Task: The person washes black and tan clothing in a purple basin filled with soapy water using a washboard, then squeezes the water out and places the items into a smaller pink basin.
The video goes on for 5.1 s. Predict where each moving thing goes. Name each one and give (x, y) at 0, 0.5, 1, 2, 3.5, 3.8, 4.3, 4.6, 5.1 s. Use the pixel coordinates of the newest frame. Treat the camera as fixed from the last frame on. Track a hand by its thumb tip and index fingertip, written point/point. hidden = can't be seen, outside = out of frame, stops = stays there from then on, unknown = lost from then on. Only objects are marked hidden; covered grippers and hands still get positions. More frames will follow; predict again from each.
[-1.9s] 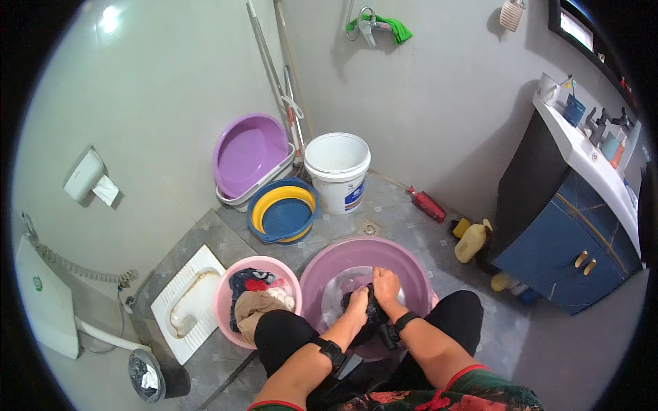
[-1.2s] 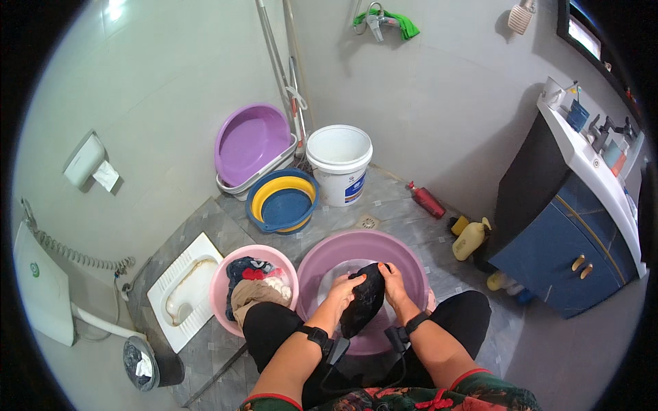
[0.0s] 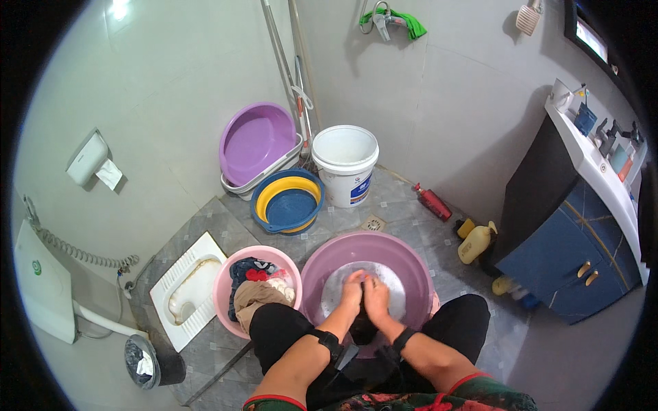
black garment: (363, 324) (354, 331) (378, 305) (353, 319) (355, 320) (386, 306) (360, 302) (362, 302) (367, 301)
left hand: (359, 278)/(364, 274) (356, 291)/(365, 293) (367, 284)/(367, 284) (337, 307)/(338, 312) (343, 276)/(347, 277) (369, 274)/(372, 277) (343, 275)/(341, 270) (347, 281)/(347, 273) (350, 284)/(350, 276)
right hand: (366, 278)/(363, 283) (356, 288)/(355, 292) (386, 273)/(384, 280) (337, 289)/(339, 288) (353, 274)/(351, 280) (380, 269)/(381, 279) (379, 274)/(373, 282) (381, 278)/(374, 276) (383, 275)/(381, 273)

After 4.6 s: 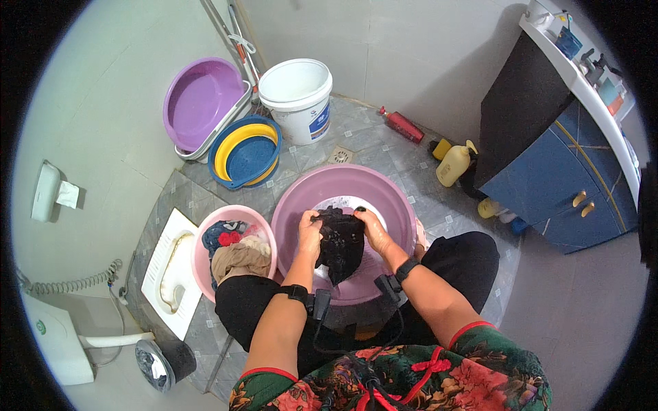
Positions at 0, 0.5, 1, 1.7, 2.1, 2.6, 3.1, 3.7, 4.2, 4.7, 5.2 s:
black garment: (341, 242) (347, 241) (329, 265) (348, 236) (339, 239) (343, 249) (346, 245) (349, 264) (352, 262) (337, 272) (347, 251)
left hand: (322, 221)/(320, 213) (325, 226)/(323, 217) (321, 221)/(323, 221) (362, 212)/(368, 211) (364, 217)/(373, 217) (322, 215)/(325, 216) (335, 214)/(336, 220) (340, 219)/(347, 216) (341, 221)/(347, 217) (331, 221)/(341, 220) (341, 224)/(347, 227)
right hand: (357, 213)/(349, 212) (359, 210)/(356, 208) (328, 225)/(329, 224) (367, 199)/(369, 206) (368, 202)/(373, 211) (345, 221)/(339, 224) (349, 207)/(347, 206) (355, 210)/(352, 218) (350, 212)/(347, 219) (336, 221)/(335, 225) (360, 202)/(357, 212)

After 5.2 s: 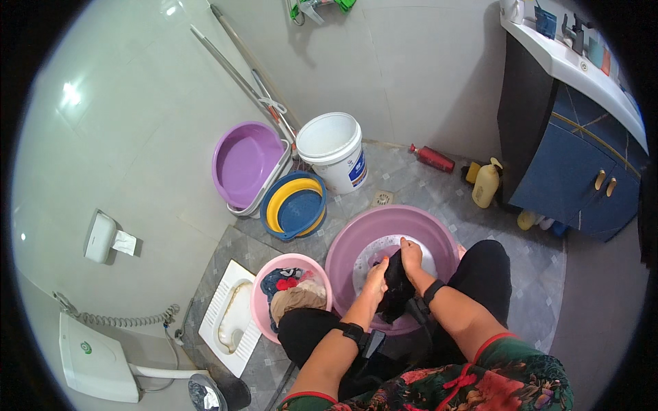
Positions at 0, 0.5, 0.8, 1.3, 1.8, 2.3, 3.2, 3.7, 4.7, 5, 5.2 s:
black garment: (397, 285) (391, 284) (404, 293) (396, 302) (387, 286) (384, 291) (392, 283) (384, 279) (367, 302) (392, 288) (387, 291)
left hand: (389, 260)/(395, 263) (368, 255)/(373, 258) (394, 255)/(402, 255) (383, 257)/(391, 256) (363, 264)/(373, 264) (367, 257)/(379, 255) (386, 260)/(386, 257) (362, 254)/(362, 254) (353, 264)/(355, 259) (377, 252)/(381, 253) (366, 251)/(374, 251)
right hand: (404, 239)/(403, 249) (369, 264)/(371, 269) (393, 245)/(396, 254) (384, 249)/(386, 259) (365, 261)/(368, 269) (363, 262)/(367, 268) (397, 231)/(390, 246) (388, 254)/(391, 254) (356, 267)/(356, 272) (393, 245)/(395, 254) (376, 269)/(375, 250)

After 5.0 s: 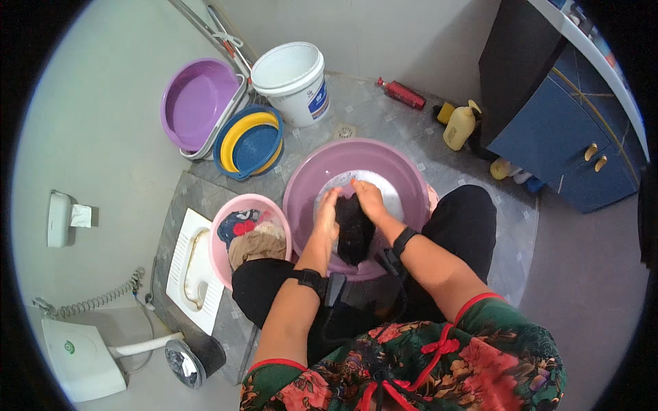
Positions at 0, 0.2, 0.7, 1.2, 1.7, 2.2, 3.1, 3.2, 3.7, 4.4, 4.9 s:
black garment: (353, 230) (347, 234) (348, 219) (364, 224) (363, 217) (362, 209) (357, 213) stops
left hand: (335, 190)/(340, 191) (322, 189)/(331, 190) (358, 232)/(355, 216) (360, 222)/(345, 217) (367, 223)/(360, 208) (367, 212)/(356, 199) (366, 223)/(353, 215) (368, 229)/(352, 217) (373, 238)/(357, 219) (374, 240)/(365, 217) (372, 241)/(367, 224)
right hand: (352, 182)/(355, 193) (333, 210)/(333, 188) (338, 200)/(334, 194) (376, 194)/(379, 191) (380, 202)/(387, 200) (371, 185)/(377, 185) (357, 186)/(358, 181) (353, 193)/(353, 185) (349, 190)/(350, 188) stops

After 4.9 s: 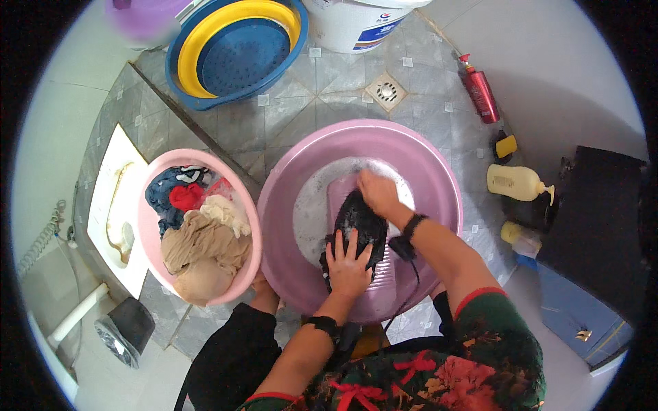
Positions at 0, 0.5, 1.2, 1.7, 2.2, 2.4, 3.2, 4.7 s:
black garment: (358, 227) (358, 223) (359, 224) (355, 222) (347, 241) (360, 233) (347, 246) (357, 237)
right hand: (358, 183)/(363, 179) (356, 171)/(366, 167) (382, 199)/(377, 201) (381, 192)/(375, 201) (346, 240)/(353, 237) (358, 192)/(360, 189) (340, 234)/(346, 229) (357, 211)/(368, 212)

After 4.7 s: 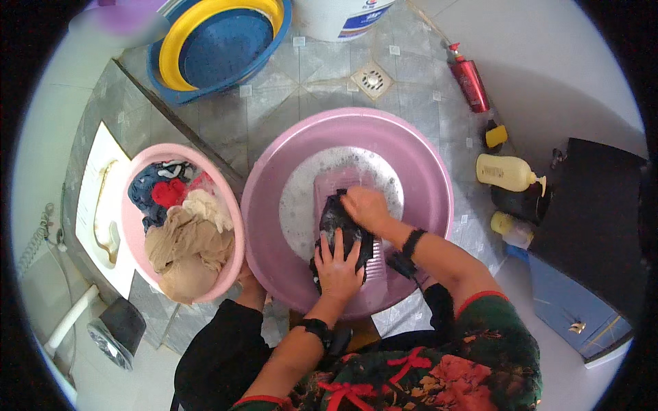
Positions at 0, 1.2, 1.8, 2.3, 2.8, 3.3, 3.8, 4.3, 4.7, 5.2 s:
black garment: (342, 228) (344, 237) (347, 219) (347, 217) (349, 213) (348, 214) (348, 212) (346, 225) (344, 244) (340, 239)
right hand: (343, 201)/(353, 201) (339, 215)/(344, 209) (337, 168)/(340, 163) (342, 165)/(348, 163) (402, 186)/(390, 182) (410, 194)/(402, 195) (357, 169)/(370, 155) (339, 182)/(343, 181) (334, 219)/(336, 215) (341, 222)/(348, 219)

